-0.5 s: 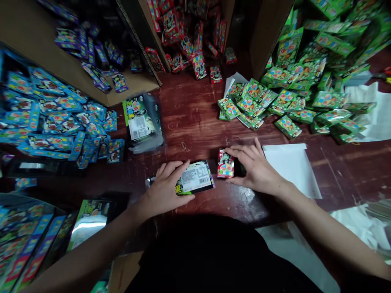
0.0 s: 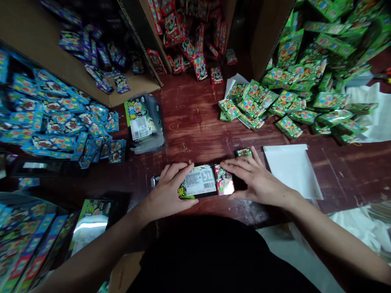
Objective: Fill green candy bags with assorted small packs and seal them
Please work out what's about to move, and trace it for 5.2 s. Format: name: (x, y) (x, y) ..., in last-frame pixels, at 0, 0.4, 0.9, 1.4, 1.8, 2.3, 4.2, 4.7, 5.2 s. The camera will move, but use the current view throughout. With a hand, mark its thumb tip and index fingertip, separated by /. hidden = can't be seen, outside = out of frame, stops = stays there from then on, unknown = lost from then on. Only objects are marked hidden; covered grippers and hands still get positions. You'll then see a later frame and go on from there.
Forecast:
green candy bag: (192, 182) (197, 180) (201, 181) (200, 180) (213, 170) (210, 185) (234, 182) stops
small green candy pack: (244, 154) (244, 154) (231, 177) (229, 173) (227, 148) hidden hidden hidden hidden
white sticker sheet: (293, 172) (293, 172) (293, 172) (293, 172) (293, 172) (293, 172) (317, 178) (270, 171) (266, 164)
left hand: (193, 197)/(195, 165) (196, 193)/(198, 164) (197, 195)/(199, 164) (199, 193)/(200, 162) (219, 180)/(199, 151) (208, 173)/(203, 151) (281, 155)/(275, 124) (267, 152)/(266, 140) (260, 139)/(254, 137)
right hand: (229, 195)/(220, 164) (223, 192)/(216, 158) (240, 189)/(226, 162) (236, 185)/(219, 160) (231, 163)/(229, 138) (227, 167)/(230, 149) (300, 148)/(285, 144) (289, 153)/(284, 147) (286, 143)/(280, 152)

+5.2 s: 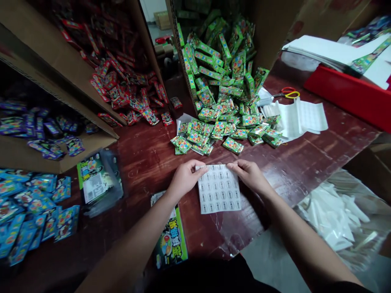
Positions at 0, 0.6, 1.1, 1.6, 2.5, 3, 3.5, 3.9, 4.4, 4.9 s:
green candy bag: (170, 234) (170, 234) (170, 234) (150, 255) (143, 279) (158, 261) (171, 244) (158, 273) (158, 274) (160, 278)
left hand: (207, 168)/(205, 167) (228, 190)/(230, 182) (230, 192)/(231, 183) (155, 210)/(158, 208) (154, 226)/(156, 220) unknown
right hand: (229, 166)/(231, 173) (238, 161)/(235, 160) (234, 167)/(232, 150) (188, 195)/(186, 168) (162, 222)/(148, 196) (167, 204)/(199, 153) (180, 211)/(192, 173) (187, 220)/(193, 186) (177, 220)/(188, 179) (180, 230)/(179, 223)

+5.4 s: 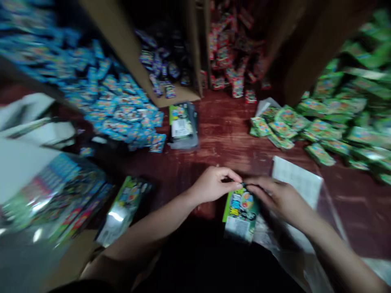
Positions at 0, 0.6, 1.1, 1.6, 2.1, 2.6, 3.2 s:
green candy bag: (241, 214) (121, 201) (110, 213) (110, 213) (110, 213) hidden hidden
green candy bag: hidden (175, 123) (189, 162) (237, 190) (237, 174) (231, 177) hidden
left hand: (242, 187)/(242, 184) (132, 205)/(118, 186) (196, 155)/(195, 150) (246, 188)/(250, 179) (242, 164)/(239, 163) (162, 147)/(171, 130) (156, 68)/(161, 55)
right hand: (253, 190)/(246, 184) (167, 157)/(164, 138) (199, 200)/(194, 183) (256, 177)/(258, 176) (246, 171)/(243, 168) (235, 131)/(238, 124) (174, 76)/(163, 56)

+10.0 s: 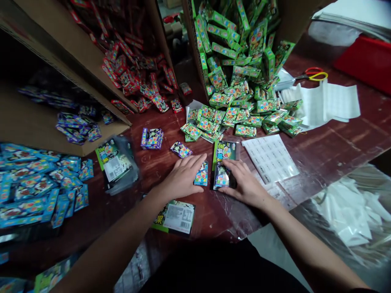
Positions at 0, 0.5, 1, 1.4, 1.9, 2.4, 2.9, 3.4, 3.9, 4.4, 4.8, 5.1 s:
green candy bag: (169, 216) (169, 216) (169, 216) (169, 216) (169, 216) (169, 216) (169, 215) (171, 226) (178, 212) (173, 212) (177, 211) (183, 205)
small purple candy pack: (222, 177) (206, 175) (207, 176) (207, 176) (207, 176) (207, 176) (207, 176) (205, 180) (203, 183) (202, 187) (199, 203) hidden
small blue candy pack: (201, 173) (190, 179) (192, 177) (192, 177) (192, 177) (192, 177) (192, 177) (189, 183) (185, 206) hidden hidden hidden
small red candy pack: hidden hidden (154, 100) (152, 98) (212, 162) (219, 166) (224, 169) stops
small green candy pack: hidden (187, 132) (186, 127) (184, 133) (238, 166) (246, 172) (241, 173) (234, 175) stops
left hand: (202, 186)/(205, 156) (190, 181)/(187, 153) (187, 137)/(174, 111) (157, 101)/(166, 99) (209, 153)/(213, 143) unknown
right hand: (222, 189)/(222, 162) (208, 183)/(203, 149) (197, 135)/(175, 115) (191, 143)/(177, 123) (240, 182)/(235, 153) (247, 186)/(246, 152) (235, 194)/(235, 150) (196, 196)/(188, 169) (199, 226)/(184, 192) (207, 202)/(196, 178) (206, 215)/(189, 193) (206, 218)/(200, 195)

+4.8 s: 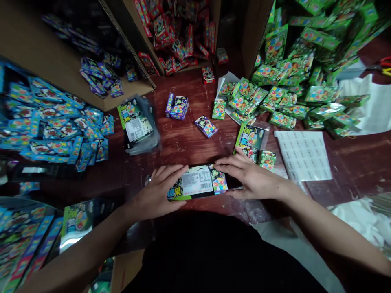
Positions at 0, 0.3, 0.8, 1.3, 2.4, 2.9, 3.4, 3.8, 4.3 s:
green candy bag: (190, 183) (195, 179) (199, 174) (199, 176) (199, 178) (212, 185) (220, 190) (217, 194) (218, 194)
small red candy pack: (243, 152) (243, 152) (241, 160) (229, 173) hidden hidden hidden hidden hidden
small green candy pack: (266, 160) (266, 160) (266, 160) (266, 160) (276, 187) (253, 188) hidden hidden hidden
left hand: (184, 196)/(190, 168) (190, 189)/(198, 163) (197, 185)/(204, 160) (196, 188)/(205, 162) (199, 189)/(208, 164) (208, 196)/(219, 170) (220, 175)/(215, 155) (211, 162)/(213, 163) (224, 161)/(222, 161)
right hand: (227, 193)/(213, 168) (226, 195)/(222, 172) (248, 176)/(244, 149) (240, 192)/(231, 161) (282, 200)/(270, 168) (252, 208)/(246, 169) (242, 169)/(238, 160) (237, 170)/(234, 163) (240, 163)/(238, 163)

